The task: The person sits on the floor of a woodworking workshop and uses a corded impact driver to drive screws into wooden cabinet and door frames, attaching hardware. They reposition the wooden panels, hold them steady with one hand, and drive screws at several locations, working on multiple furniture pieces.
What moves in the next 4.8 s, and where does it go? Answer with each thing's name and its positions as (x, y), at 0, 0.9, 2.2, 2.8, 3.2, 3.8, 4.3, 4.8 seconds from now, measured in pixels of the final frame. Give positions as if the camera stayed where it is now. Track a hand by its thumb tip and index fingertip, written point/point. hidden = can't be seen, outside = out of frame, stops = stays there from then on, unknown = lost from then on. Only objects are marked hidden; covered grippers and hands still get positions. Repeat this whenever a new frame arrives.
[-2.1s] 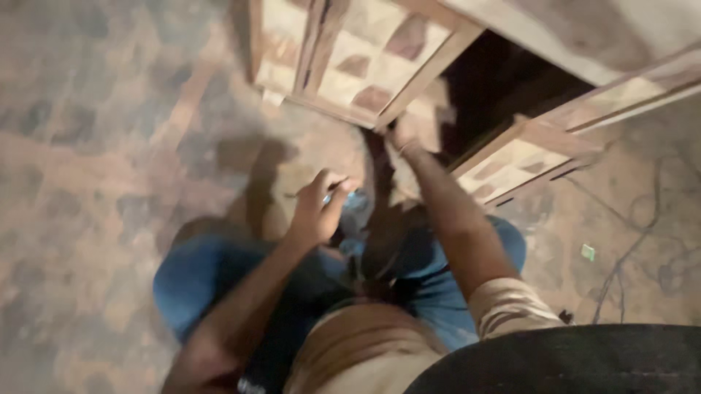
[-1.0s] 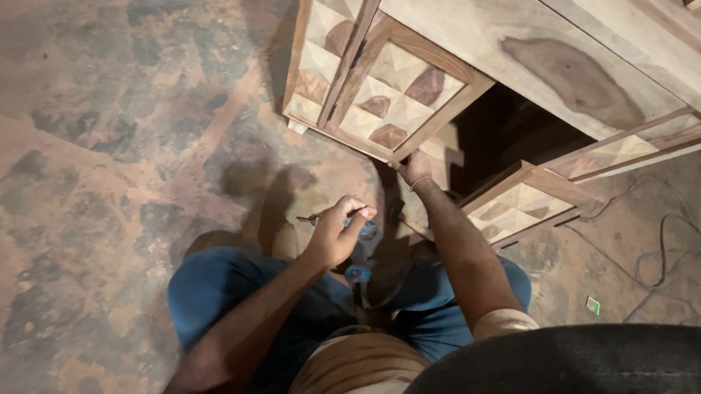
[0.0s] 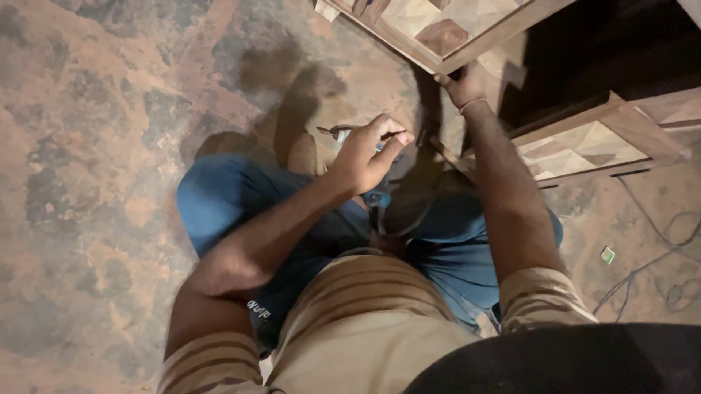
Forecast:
wooden cabinet door with faceted panel: (460, 20) (478, 9) outside outside outside outside outside (476, 4)
left hand: (405, 140)/(403, 135) (399, 42)/(382, 7) (392, 57)/(388, 45) (396, 58)/(390, 51) (396, 55)/(392, 48) (393, 54)/(387, 52) (391, 58)/(387, 55) (390, 62)/(386, 56)
right hand: (423, 71)/(439, 52) (424, 69)/(453, 41) (429, 65)/(443, 48) (430, 64)/(440, 50) (428, 63)/(442, 46) stops

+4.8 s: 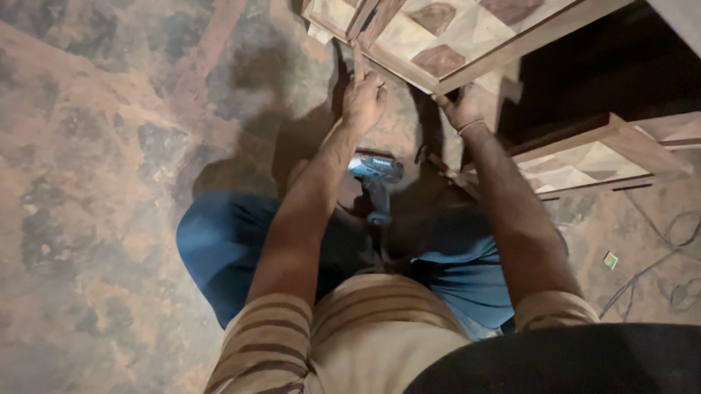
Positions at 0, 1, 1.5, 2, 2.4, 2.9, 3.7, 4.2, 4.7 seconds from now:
blue Makita corded impact driver: (375, 176) (384, 177) (368, 175) (356, 166) (418, 95) (416, 84) (408, 83) (411, 84) (402, 82)
wooden cabinet door with faceted panel: (471, 27) (369, 79) (300, 6) outside outside outside stops
left hand: (386, 85)/(382, 80) (337, 95)/(337, 75) outside unknown
right hand: (420, 88)/(438, 66) (333, 174)/(333, 156) (373, 184)/(381, 171) (358, 158)/(348, 168) (405, 110)/(403, 107) (399, 100)/(393, 95) (392, 97)/(387, 95) (394, 96)/(389, 95) (383, 98)/(379, 92)

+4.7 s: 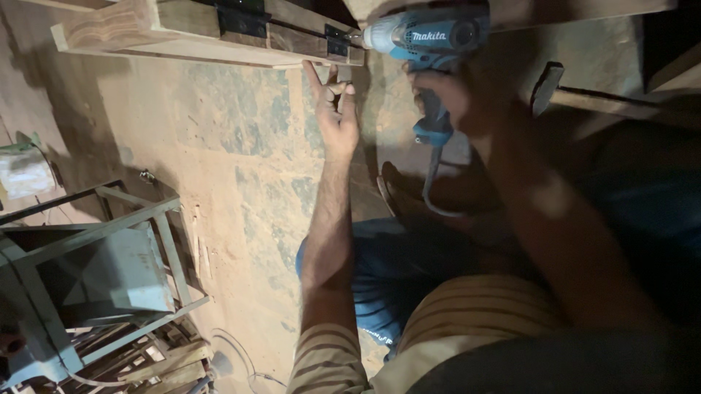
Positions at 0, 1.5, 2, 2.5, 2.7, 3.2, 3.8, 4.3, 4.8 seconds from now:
blue Makita corded impact driver: (429, 42) (435, 48) (435, 46) (410, 58) (413, 61) (417, 61) (411, 60) (401, 70) (417, 69)
left hand: (349, 89)/(347, 86) (340, 64)/(331, 69) (340, 63)/(331, 71) (341, 63)/(328, 70) (341, 61)/(327, 68) (340, 61)/(324, 66) (342, 62)/(319, 60) (340, 59)/(317, 58) (338, 62)/(325, 64)
right hand: (411, 80)/(408, 72) (422, 86)/(425, 81) (416, 82)/(414, 79) (396, 85)/(399, 80) (401, 94)/(402, 86) (403, 95)/(404, 85) (397, 88)/(398, 84) (386, 95)/(386, 77) (401, 96)/(402, 77)

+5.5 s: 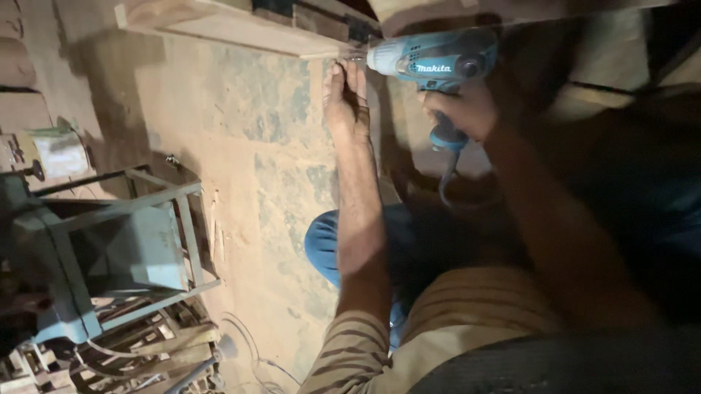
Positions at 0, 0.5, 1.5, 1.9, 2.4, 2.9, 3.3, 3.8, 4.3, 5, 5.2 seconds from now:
blue Makita corded impact driver: (436, 66) (428, 73) (462, 41) (466, 34) (464, 36) (447, 39) (440, 35) (440, 41) (434, 50) (427, 43) (429, 38)
small metal screw: (348, 60) (343, 65) (364, 17) (361, 6) (364, 10) (362, 21) (359, 19) (358, 22) hidden hidden hidden
left hand: (335, 69)/(334, 60) (334, 68)/(336, 60) (360, 31)/(342, 50) (360, 31)/(337, 44) (359, 31)/(335, 47) (361, 31)/(335, 46) (360, 32)/(335, 46) (360, 33)/(327, 45) (361, 32)/(329, 41) (362, 32)/(335, 45) (360, 32)/(333, 46)
right hand: (423, 102)/(422, 98) (417, 108)/(418, 103) (441, 75)/(438, 70) (443, 72)/(440, 68) (438, 71)/(438, 67) (426, 73)/(427, 65) (421, 70)/(422, 64) (421, 78)/(421, 75) (417, 79)/(423, 70) (415, 74)/(417, 65) (415, 71)/(417, 63)

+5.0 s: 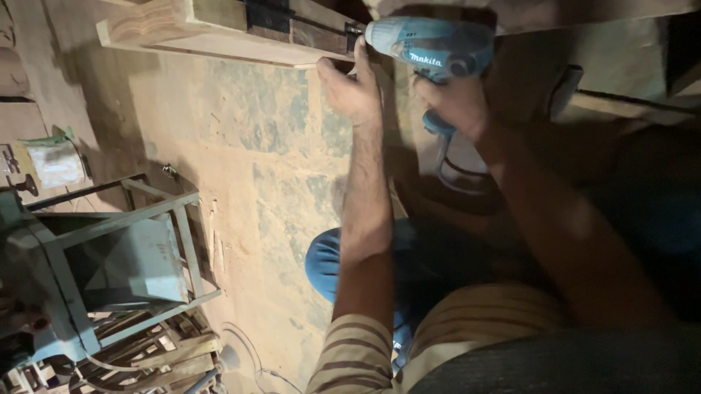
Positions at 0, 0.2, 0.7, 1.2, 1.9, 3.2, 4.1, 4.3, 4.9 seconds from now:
blue Makita corded impact driver: (432, 51) (434, 47) (453, 52) (450, 50) (446, 58) (456, 44) (466, 141) (466, 149) (426, 185)
wooden cabinet door with faceted panel: (226, 33) (227, 31) (223, 34) (222, 34) (223, 34) (234, 38) (278, 27) (287, 45) outside
left hand: (363, 41)/(334, 55) (361, 41)/(333, 55) (366, 54)/(339, 58) (365, 53)/(342, 62) (366, 54)/(343, 62) (363, 33)/(378, 14) (162, 30)/(178, 11) (196, 75)/(210, 69) (458, 176)/(469, 158)
right hand: (419, 84)/(421, 74) (419, 81)/(421, 73) (435, 77)/(438, 71) (429, 77)/(433, 77) (428, 84)/(430, 82) (434, 71)/(438, 64) (454, 147)/(462, 143) (476, 151)/(493, 123) (476, 76)/(498, 47)

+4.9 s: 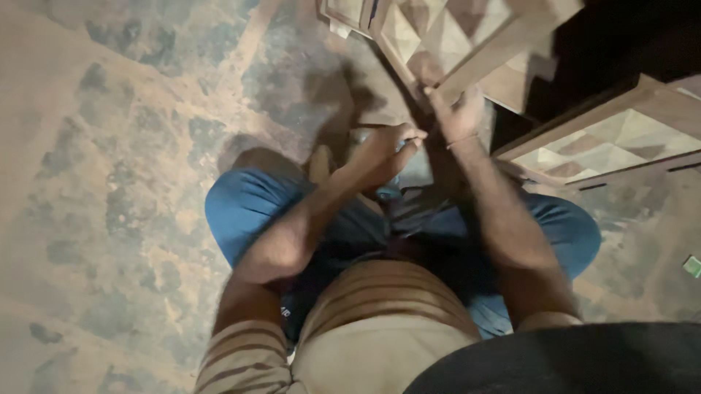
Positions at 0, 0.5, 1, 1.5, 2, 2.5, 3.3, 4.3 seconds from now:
wooden cabinet door with faceted panel: (460, 38) (459, 30) (457, 45) (455, 46) outside outside outside outside
left hand: (415, 144)/(420, 136) (419, 157)/(420, 151) (425, 171)/(426, 162) (428, 175)/(428, 166) (429, 172)/(432, 165) stops
right hand: (427, 90)/(445, 79) (437, 75)/(457, 55) (441, 77)/(455, 57) (445, 76)/(464, 49) (447, 69)/(467, 40) (447, 73)/(463, 44) (446, 70)/(461, 49) (441, 68)/(461, 42)

